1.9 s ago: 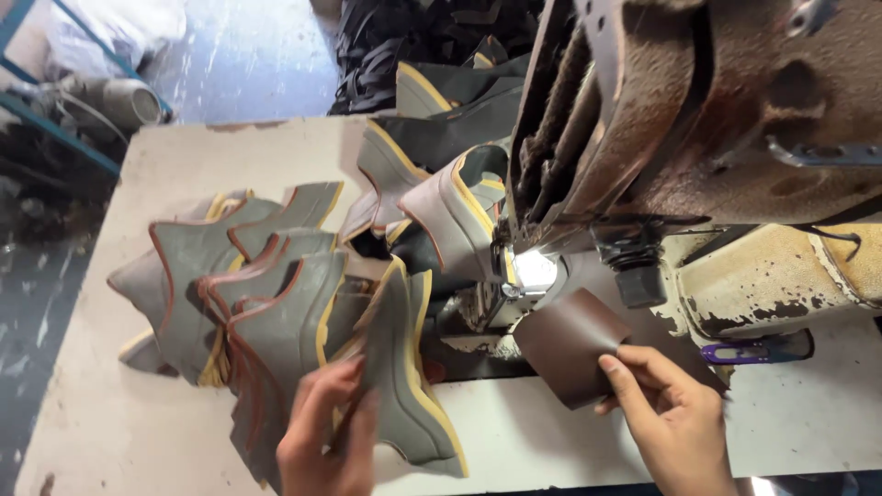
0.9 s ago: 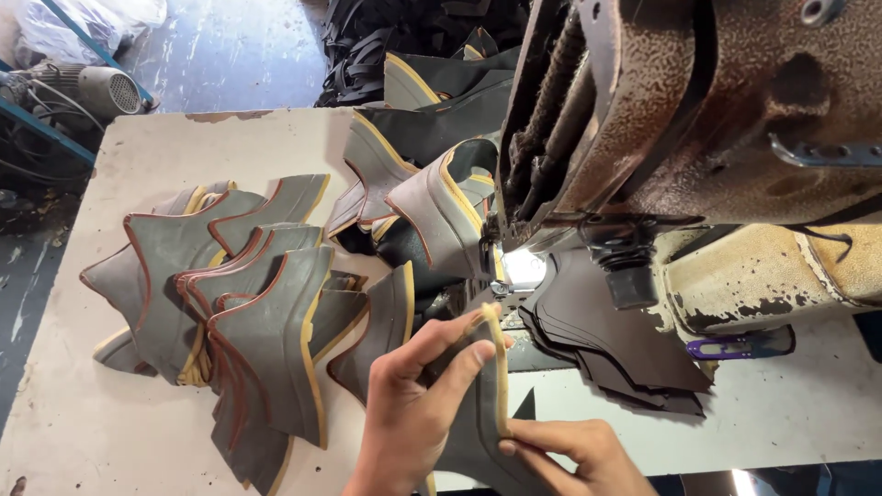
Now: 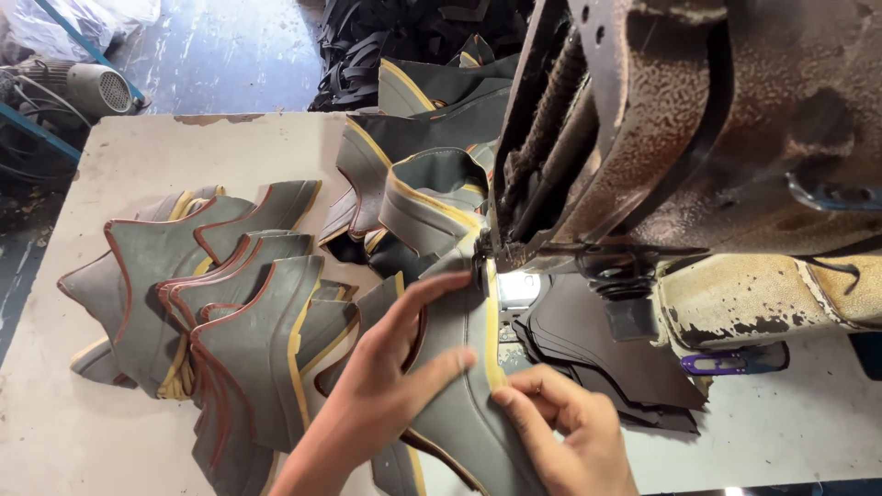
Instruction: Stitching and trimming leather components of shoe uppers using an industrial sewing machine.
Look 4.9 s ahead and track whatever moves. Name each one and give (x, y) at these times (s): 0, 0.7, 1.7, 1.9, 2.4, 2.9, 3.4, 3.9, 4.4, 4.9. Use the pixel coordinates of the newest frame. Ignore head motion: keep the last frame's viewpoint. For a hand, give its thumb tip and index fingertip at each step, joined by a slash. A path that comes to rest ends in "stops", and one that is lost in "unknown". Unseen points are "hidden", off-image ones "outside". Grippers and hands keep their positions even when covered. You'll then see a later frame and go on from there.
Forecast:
grey leather shoe upper with yellow edge: (455, 379) (440, 269) (413, 209) stops
grey leather shoe upper with yellow edge: (375, 314) (375, 314) (375, 314) (365, 412) (407, 397) (433, 432) (447, 403) (439, 345) (433, 274) (440, 202)
dark brown leather lining piece: (606, 344) (606, 344) (584, 328) (596, 329) hidden hidden hidden hidden hidden hidden
left hand: (468, 360)/(465, 286) (466, 338)/(456, 280) (406, 308)/(377, 260) (368, 386)/(329, 352) (418, 419)/(395, 383) (427, 385)/(448, 337) (450, 342)/(459, 302) (452, 363)/(455, 282) (444, 306)/(395, 224) (468, 328)/(462, 288)
right hand: (505, 405)/(494, 406) (499, 391)/(490, 385) (638, 320)/(641, 311) (643, 340)/(640, 325) (448, 461)/(436, 455) (494, 483)/(477, 459) (481, 455)/(474, 453) (499, 383)/(485, 382) (498, 379)/(490, 373) (492, 362)/(481, 367)

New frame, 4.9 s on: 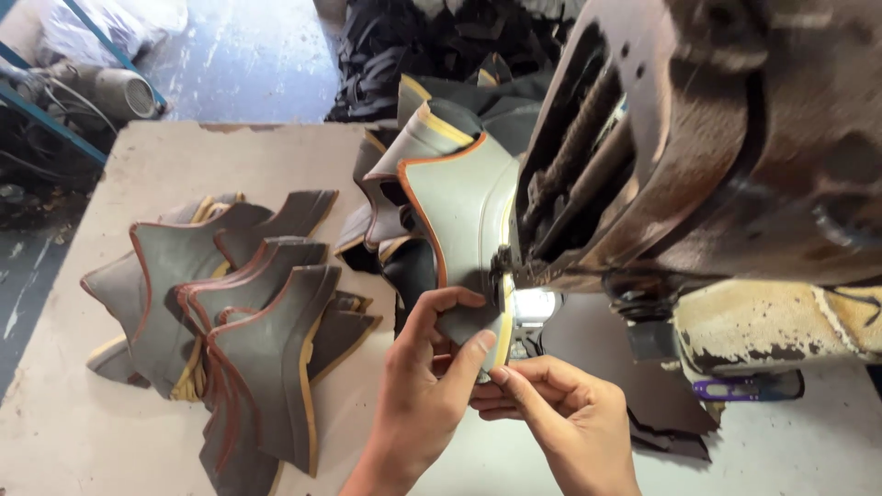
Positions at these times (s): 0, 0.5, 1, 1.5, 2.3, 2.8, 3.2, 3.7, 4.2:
grey leather shoe upper with yellow edge: (420, 138) (420, 138) (344, 114) (348, 140) (422, 148) stops
grey leather shoe upper with yellow edge: (462, 220) (408, 230) (444, 220) (464, 264) stops
stack of grey leather shoe uppers: (267, 365) (267, 365) (267, 365) (267, 365) (267, 365) (377, 451) (445, 471) (516, 469) (575, 468)
small stack of grey leather shoe uppers: (278, 225) (278, 225) (278, 225) (278, 225) (278, 225) (278, 225) (278, 225) (314, 334) (352, 330)
chain of stitched leather shoe uppers: (455, 107) (455, 107) (458, 137) (416, 124) hidden hidden hidden hidden hidden
left hand: (484, 345)/(479, 305) (441, 310)/(442, 300) (481, 215)/(471, 203) (362, 262)/(369, 244) (375, 412)/(284, 356) (380, 446)/(351, 405) outside (302, 311)/(286, 301) (371, 313)/(295, 300)
right hand: (507, 380)/(495, 384) (553, 403)/(608, 346) (570, 426)/(610, 355) (573, 431)/(615, 359) (609, 435)/(648, 376) (614, 435)/(656, 371) outside/(501, 456) unknown

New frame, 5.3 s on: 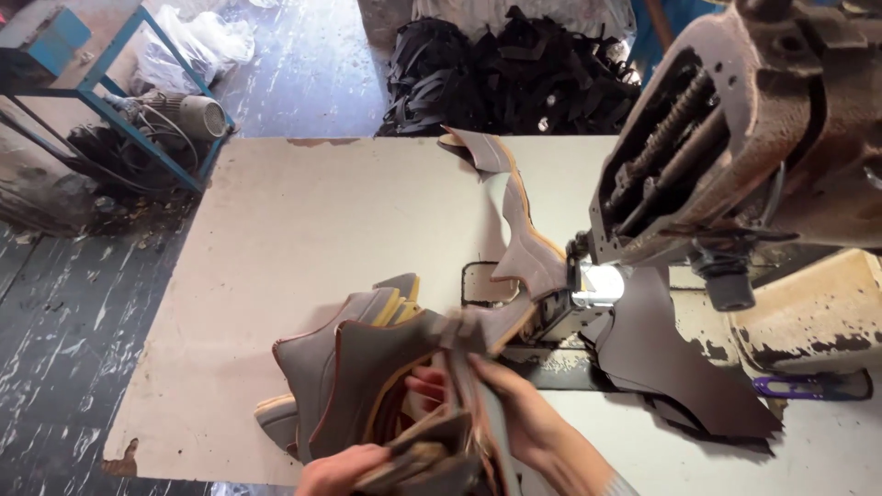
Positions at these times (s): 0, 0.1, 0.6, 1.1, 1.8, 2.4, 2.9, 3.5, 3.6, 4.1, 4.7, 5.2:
grey leather shoe upper with yellow edge: hidden hidden hidden hidden (431, 369) (447, 385) (555, 433) (566, 393) (565, 389) (552, 361) (563, 287) (557, 253)
dark brown leather lining piece: (659, 358) (659, 358) (659, 358) (659, 358) (659, 358) (694, 331) hidden hidden hidden hidden hidden hidden
stack of grey leather shoe uppers: (420, 462) (460, 469) (392, 393) (343, 382) (406, 394) (397, 376) stops
small stack of grey leather shoe uppers: (469, 379) (426, 376) (419, 284) (440, 322) (518, 389) (516, 458) hidden hidden hidden hidden hidden hidden
left hand: (378, 482)/(388, 461) (415, 494)/(427, 480) (408, 426)/(383, 358) (348, 413)/(321, 352) (528, 452)/(516, 460) (445, 429)/(444, 413) (542, 401)/(559, 384) (586, 351)/(597, 293) (584, 338)/(589, 303) (568, 290)/(573, 273) (565, 301)/(569, 260) (585, 335)/(581, 286)
right hand: (475, 357)/(425, 369) (422, 362)/(392, 354) (426, 381)/(402, 371) (455, 328)/(462, 281) (544, 489)/(528, 472) (738, 336)/(748, 328) (616, 467)/(602, 460) (586, 448)/(568, 409) (574, 433)/(567, 423) (579, 406)/(565, 400) (618, 341)/(605, 338) (601, 354)/(584, 355)

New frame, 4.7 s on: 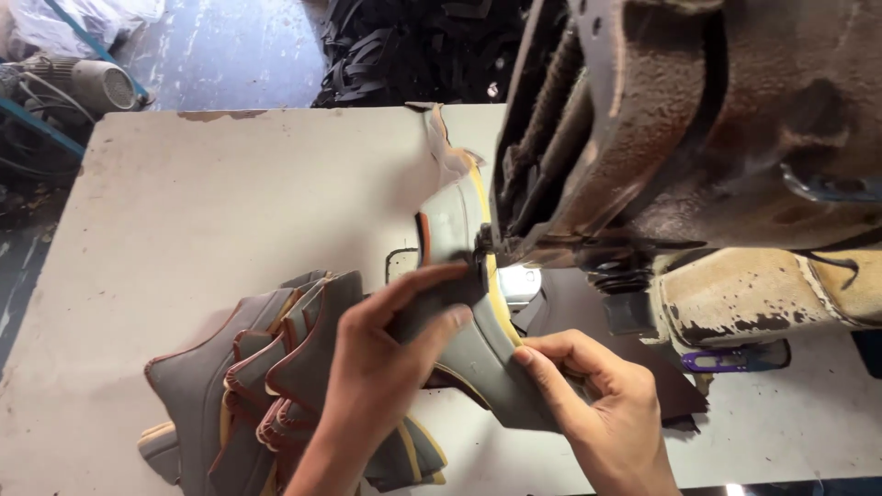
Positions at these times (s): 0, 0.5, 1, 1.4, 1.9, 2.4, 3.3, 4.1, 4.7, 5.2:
grey leather shoe upper with yellow edge: (469, 303) (469, 261) (459, 230) (457, 156) stops
grey leather shoe upper with yellow edge: (314, 351) (314, 351) (314, 351) (339, 362) (397, 419) (442, 450) (468, 407) (460, 361) (452, 279) (449, 251)
dark brown leather lining piece: (593, 317) (593, 317) (593, 317) (660, 313) (473, 400) hidden hidden hidden hidden hidden
left hand: (462, 326)/(468, 275) (487, 363)/(482, 305) (486, 272)/(474, 253) (331, 367)/(299, 340) (347, 440)/(355, 429) (431, 406)/(467, 362) (468, 368)/(490, 307) (470, 335)/(470, 270) (472, 323)/(449, 257) (474, 314)/(469, 284)
right hand: (527, 365)/(515, 360) (508, 380)/(492, 380) (618, 325)/(621, 311) (675, 337)/(688, 330) (500, 442)/(488, 430) (498, 493)/(478, 471) (493, 457)/(481, 425) (507, 393)/(495, 392) (510, 378)/(503, 372) (498, 354)/(484, 354)

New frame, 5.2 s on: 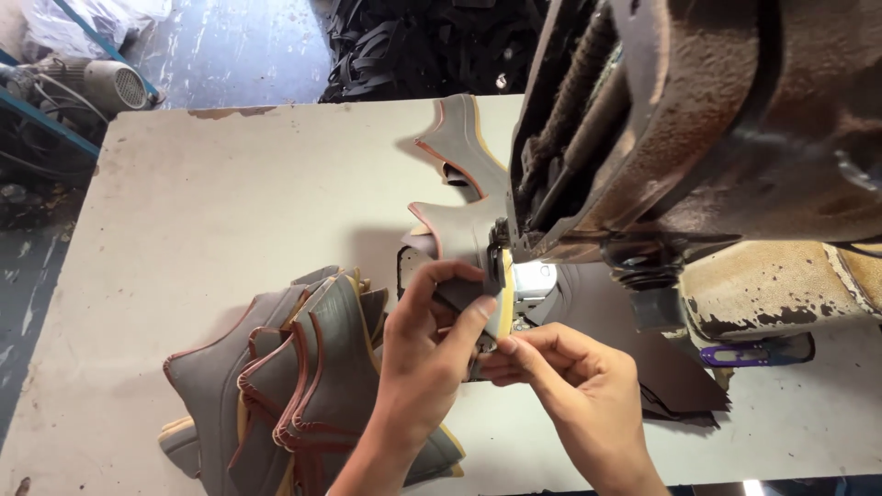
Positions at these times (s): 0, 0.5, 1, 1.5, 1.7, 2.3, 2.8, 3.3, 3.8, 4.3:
grey leather shoe upper with yellow edge: (342, 365) (342, 365) (339, 354) (339, 386) (348, 433) (496, 401) (496, 409) (477, 387) (479, 311) (462, 254)
dark brown leather lining piece: (620, 331) (609, 326) (601, 358) (564, 394) (556, 391) hidden hidden hidden hidden hidden
left hand: (488, 311)/(482, 281) (446, 318)/(426, 279) (357, 387)/(290, 329) (344, 392)/(324, 364) (362, 480)/(348, 410) (508, 438)/(501, 408) (497, 376)/(521, 316) (483, 318)/(488, 286) (484, 339)/(481, 270) (486, 332)/(476, 277)
right hand: (513, 351)/(499, 352) (653, 321)/(662, 326) (636, 388)/(635, 385) (595, 421)/(590, 432) (593, 415)/(575, 414) (538, 439)/(517, 440) (534, 473)/(509, 426) (511, 428)/(495, 429) (533, 350)/(515, 354) (523, 374)/(509, 361)

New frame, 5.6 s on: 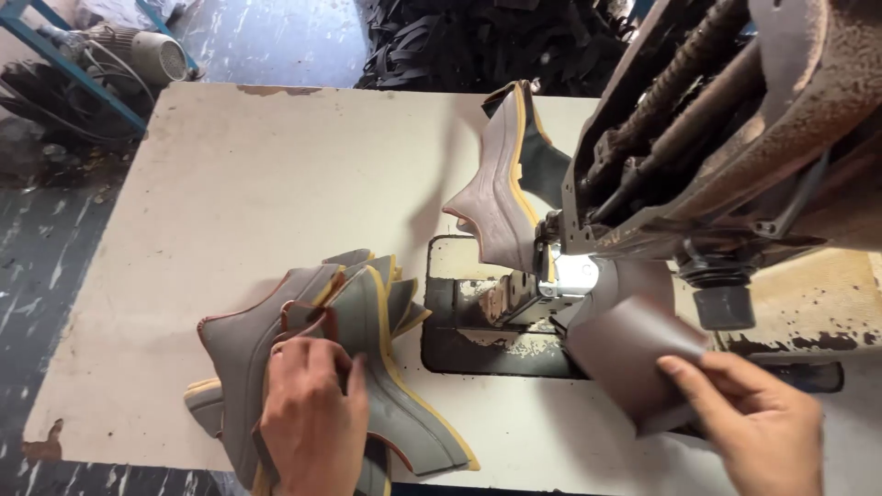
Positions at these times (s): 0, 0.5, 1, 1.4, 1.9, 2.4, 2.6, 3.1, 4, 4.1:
grey leather shoe upper with yellow edge: (372, 372) (344, 398) (491, 412) (481, 411) (507, 408) (511, 372) (508, 356) (519, 284) (509, 173) (501, 171)
dark brown leather lining piece: (634, 358) (581, 378) (431, 366) hidden hidden hidden hidden hidden hidden hidden
left hand: (360, 363)/(335, 360) (305, 411)/(308, 388) (465, 455)/(473, 445) (455, 384)/(476, 353) (518, 353)/(529, 312) (529, 300)/(534, 268) (523, 275)/(527, 250) (523, 314)/(523, 263) (526, 287)/(522, 255) (527, 272)/(524, 244)
right hand: (680, 372)/(687, 361) (609, 401)/(601, 391) (485, 383)/(476, 395) (520, 431)/(507, 430) (532, 451)/(518, 439) (523, 421)/(513, 419) (530, 405)/(517, 401) (571, 347)/(558, 342) (577, 331)/(554, 326) (628, 318)/(615, 304)

